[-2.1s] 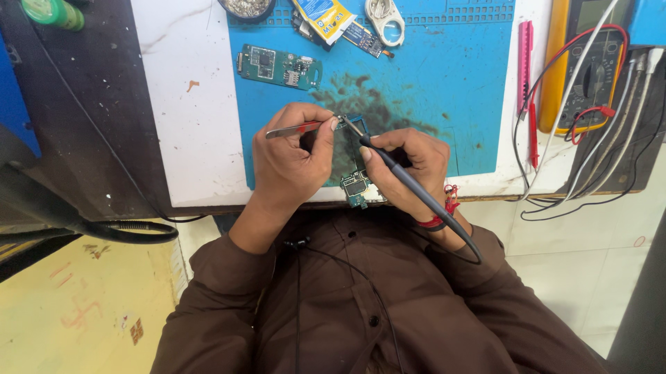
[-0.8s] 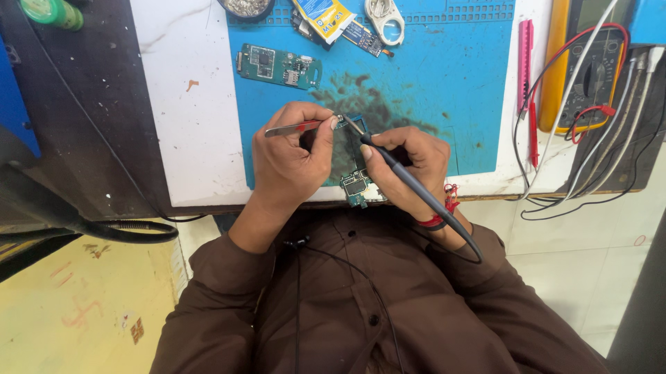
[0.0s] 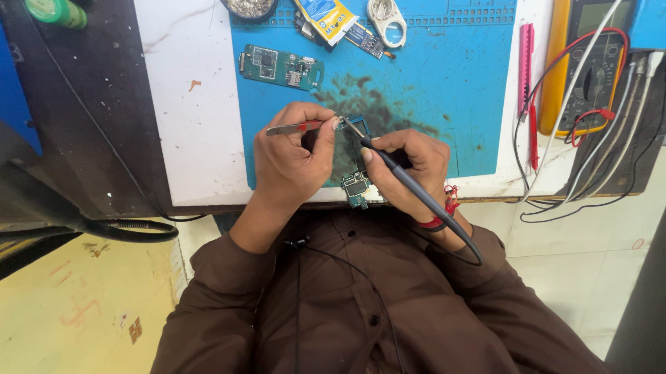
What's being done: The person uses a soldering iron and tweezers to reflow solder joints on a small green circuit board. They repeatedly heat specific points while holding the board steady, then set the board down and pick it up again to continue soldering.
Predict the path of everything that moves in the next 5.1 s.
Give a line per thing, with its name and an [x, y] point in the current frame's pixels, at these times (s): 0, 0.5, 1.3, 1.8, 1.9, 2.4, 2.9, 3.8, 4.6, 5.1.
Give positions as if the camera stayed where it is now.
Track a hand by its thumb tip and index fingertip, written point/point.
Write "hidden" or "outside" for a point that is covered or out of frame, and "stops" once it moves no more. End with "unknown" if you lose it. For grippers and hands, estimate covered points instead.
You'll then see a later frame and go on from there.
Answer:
grey soldering iron: [404, 177] [402, 176] [404, 175] [404, 175] [404, 175] [403, 175] [402, 175] [403, 177] [429, 145] [385, 142]
red metal tweezers: [302, 127] [300, 127] [300, 126] [300, 125] [301, 125] [300, 126] [301, 126] [299, 127] [272, 135] [271, 142]
green circuit board with a long narrow arm: [359, 183] [359, 182] [359, 181] [359, 182] [359, 182] [358, 182] [359, 182] [357, 183] [388, 136] [366, 113]
left hand: [332, 120]/[326, 119] [332, 118]/[325, 117] [330, 118]/[323, 116] [331, 118]/[324, 116] [331, 118]/[324, 116] [331, 118]/[324, 116] [332, 119]/[325, 117] [330, 117]/[323, 117] [315, 124]/[305, 120] [311, 126]/[301, 123]
right hand: [367, 151]/[376, 142] [367, 149]/[376, 143] [370, 147]/[378, 142] [369, 149]/[378, 143] [369, 147]/[380, 143] [368, 148]/[377, 142] [367, 149]/[376, 140] [365, 157]/[379, 128] [400, 132]/[430, 100] [372, 131]/[374, 108]

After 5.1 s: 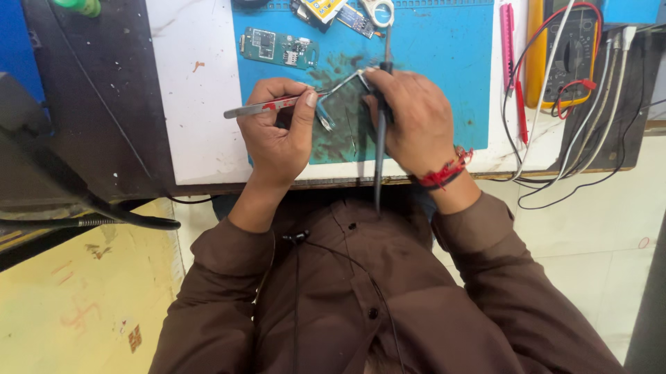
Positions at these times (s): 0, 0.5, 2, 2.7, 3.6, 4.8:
grey soldering iron: [383, 109] [363, 150] [391, 154] [415, 151] [373, 153] [439, 124]
red metal tweezers: [273, 105] [252, 108] [263, 123] [263, 123] [267, 104] [274, 111]
green circuit board with a long narrow arm: [364, 80] [374, 74] [355, 60] [355, 60] [358, 58] [357, 42]
left hand: [312, 94]/[302, 91] [279, 92]/[268, 89] [324, 232]/[308, 232] [332, 221]/[320, 229] [267, 114]/[255, 103] [307, 137]/[298, 110]
right hand: [370, 99]/[371, 73] [330, 129]/[344, 114] [357, 132]/[379, 116] [388, 125]/[401, 110] [356, 135]/[351, 120] [433, 106]/[436, 75]

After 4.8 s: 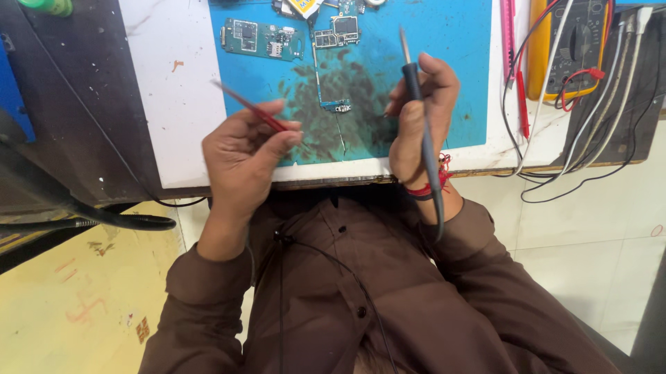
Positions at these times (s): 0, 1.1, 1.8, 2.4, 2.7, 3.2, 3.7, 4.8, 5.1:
grey soldering iron: [423, 119] [393, 162] stops
red metal tweezers: [255, 109] [303, 99] stops
left hand: [291, 135]/[281, 107] [336, 95]/[319, 96] stops
right hand: [415, 101]/[420, 68] [364, 134]/[375, 132] [366, 134]/[378, 133] [365, 133]/[376, 131] stops

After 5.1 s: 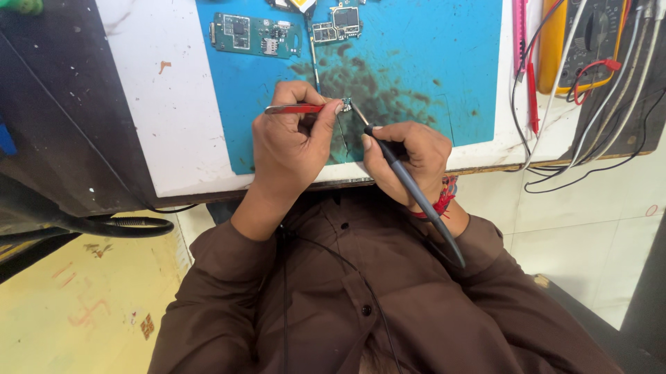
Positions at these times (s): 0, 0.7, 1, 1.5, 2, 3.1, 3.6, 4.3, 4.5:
grey soldering iron: [398, 168] [398, 166] [405, 163] [370, 143] [381, 157] [373, 132] [429, 160] [404, 166] [404, 165]
red metal tweezers: [301, 108] [302, 109] [293, 107] [264, 91] [216, 43] [238, 157] [265, 166] [312, 132] [313, 134]
green circuit board with a long narrow arm: [333, 29] [334, 31] [337, 34] [362, 45] [365, 82] [345, 49] [333, 46] [327, 39] [326, 39]
rectangular green phone circuit board: [255, 35] [255, 35] [255, 35] [255, 35] [272, 26] [254, 17] stops
left hand: [338, 102]/[318, 102] [342, 101]/[319, 102] [333, 105]/[313, 99] [279, 80]/[282, 71] [219, 25]/[231, 11] [271, 132]/[261, 125] [298, 140]/[291, 118] [337, 120]/[335, 112] [337, 120]/[335, 115]
right hand: [367, 136]/[379, 133] [370, 135]/[382, 131] [371, 125]/[381, 103] [357, 118]/[357, 99] [361, 144]/[372, 127] [349, 88]/[354, 67] [395, 133]/[397, 117] [372, 140]/[381, 134] [371, 140]/[380, 133]

